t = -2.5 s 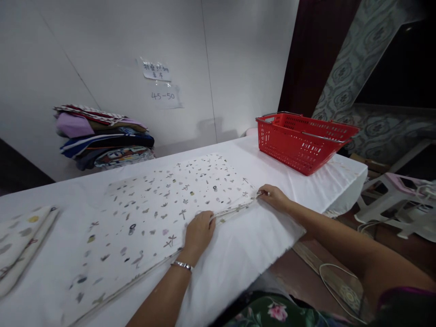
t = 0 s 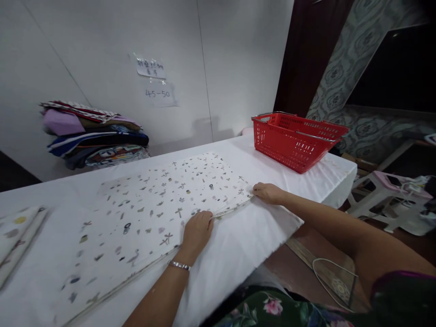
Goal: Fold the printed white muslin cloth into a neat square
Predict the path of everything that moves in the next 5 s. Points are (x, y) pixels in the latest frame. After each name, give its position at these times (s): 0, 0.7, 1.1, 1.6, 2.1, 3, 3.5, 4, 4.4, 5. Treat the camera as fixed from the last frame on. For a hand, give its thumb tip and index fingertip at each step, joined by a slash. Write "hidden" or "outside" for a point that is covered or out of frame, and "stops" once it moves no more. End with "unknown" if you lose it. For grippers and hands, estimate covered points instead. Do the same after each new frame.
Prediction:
white muslin cloth with small printed motifs: (160, 208) (160, 208) (160, 207) (160, 208) (165, 209) (171, 205) (172, 205) (173, 206) (172, 206) (169, 205)
left hand: (210, 219)/(212, 219) (210, 218)/(212, 218) (211, 219)/(213, 218) (211, 219)/(213, 218) (213, 223)/(217, 222) (211, 223)/(215, 224) (215, 226)/(217, 227) (215, 230)/(219, 233) (214, 232)/(222, 230) (217, 232)/(224, 229)
right hand: (257, 196)/(254, 198) (256, 195)/(256, 197) (256, 194)/(256, 196) (253, 194)/(255, 196) (269, 197)/(267, 201) (269, 198)/(262, 199) (269, 199)/(261, 198) (268, 198)/(263, 198) (268, 201)/(262, 200) (248, 206)/(241, 191)

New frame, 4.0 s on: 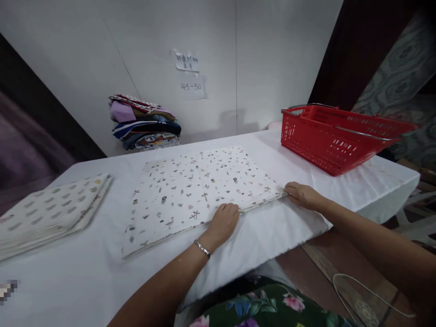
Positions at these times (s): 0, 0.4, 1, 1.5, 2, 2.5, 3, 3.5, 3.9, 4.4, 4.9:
left hand: (233, 214)/(236, 218) (231, 216)/(239, 216) (234, 217)/(241, 216) (236, 217)/(242, 213) (230, 216)/(234, 204) (203, 226)/(209, 225) (210, 223)/(212, 224) stops
right hand: (290, 195)/(284, 194) (290, 198)/(283, 196) (267, 199)/(262, 184) (254, 217)/(244, 207) (240, 211)/(234, 209) (241, 211)/(234, 209) (241, 211)/(234, 209) stops

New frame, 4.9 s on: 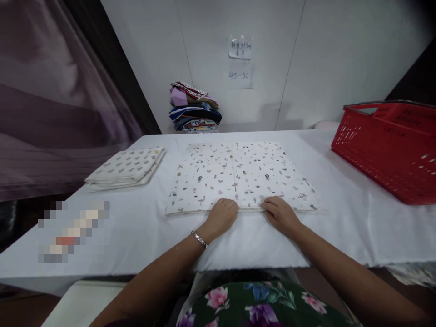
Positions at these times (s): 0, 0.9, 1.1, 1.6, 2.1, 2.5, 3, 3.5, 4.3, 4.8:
left hand: (234, 211)/(236, 214) (234, 211)/(234, 211) (231, 212)/(233, 210) (210, 214)/(216, 211) (216, 212)/(216, 212) (215, 211)/(221, 208) (222, 209)/(224, 210) (222, 210)/(223, 214) (218, 211)/(224, 209) (219, 209)/(224, 207)
right hand: (267, 210)/(260, 207) (241, 209)/(237, 207) stops

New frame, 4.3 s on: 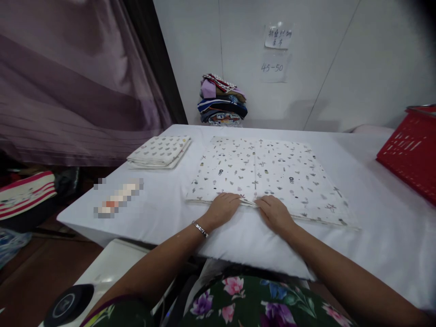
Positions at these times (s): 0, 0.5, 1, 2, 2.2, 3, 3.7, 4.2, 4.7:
white muslin cloth with small printed motifs: (264, 173) (264, 173) (264, 172) (263, 174) (263, 173) (262, 173) (261, 171) (255, 177) (253, 180)
left hand: (237, 205)/(242, 204) (237, 203)/(242, 201) (236, 203)/(238, 204) (234, 208)/(234, 210) (232, 208)/(235, 208) (194, 199)/(203, 194) (182, 195)/(194, 189) (205, 151)/(201, 152) unknown
right hand: (260, 207)/(255, 204) (260, 207)/(255, 203) (259, 207)/(254, 204) (259, 211)/(254, 208) (257, 210)/(251, 208) (238, 205)/(236, 205) (236, 208)/(232, 207) (302, 160)/(304, 158) (301, 152)/(304, 152)

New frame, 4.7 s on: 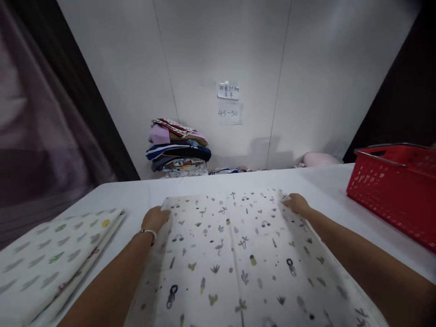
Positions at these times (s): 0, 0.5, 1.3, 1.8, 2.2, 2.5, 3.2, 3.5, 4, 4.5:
white muslin cloth with small printed motifs: (237, 254) (233, 223) (239, 227) (245, 245) (248, 262) (246, 257) (244, 256) (245, 256) (246, 257) (246, 252)
right hand: (284, 202)/(287, 200) (275, 184)/(284, 178) (333, 250)/(328, 232) unknown

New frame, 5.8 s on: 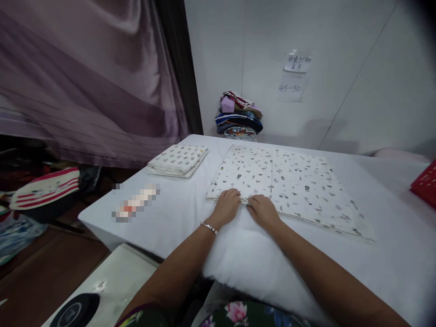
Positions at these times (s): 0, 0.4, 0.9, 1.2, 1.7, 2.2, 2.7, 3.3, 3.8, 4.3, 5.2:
white muslin cloth with small printed motifs: (279, 180) (279, 178) (279, 177) (278, 177) (278, 178) (278, 179) (275, 177) (272, 175) (269, 174) (267, 175) (265, 175)
left hand: (239, 201)/(241, 205) (223, 202)/(229, 201) (211, 200)/(218, 201) (208, 200)/(214, 199) (203, 201)/(207, 196) (205, 202)/(208, 193) (208, 195)/(207, 195) (217, 195)/(218, 191) (242, 202)/(244, 200) stops
right hand: (249, 206)/(247, 203) (249, 203)/(247, 203) (249, 205)/(247, 205) (249, 205)/(246, 205) (248, 205)/(246, 205) (248, 205)/(246, 205) (246, 204)/(244, 202) (244, 202)/(243, 201) (339, 213)/(332, 211) (362, 226)/(372, 237) (359, 227)/(374, 238)

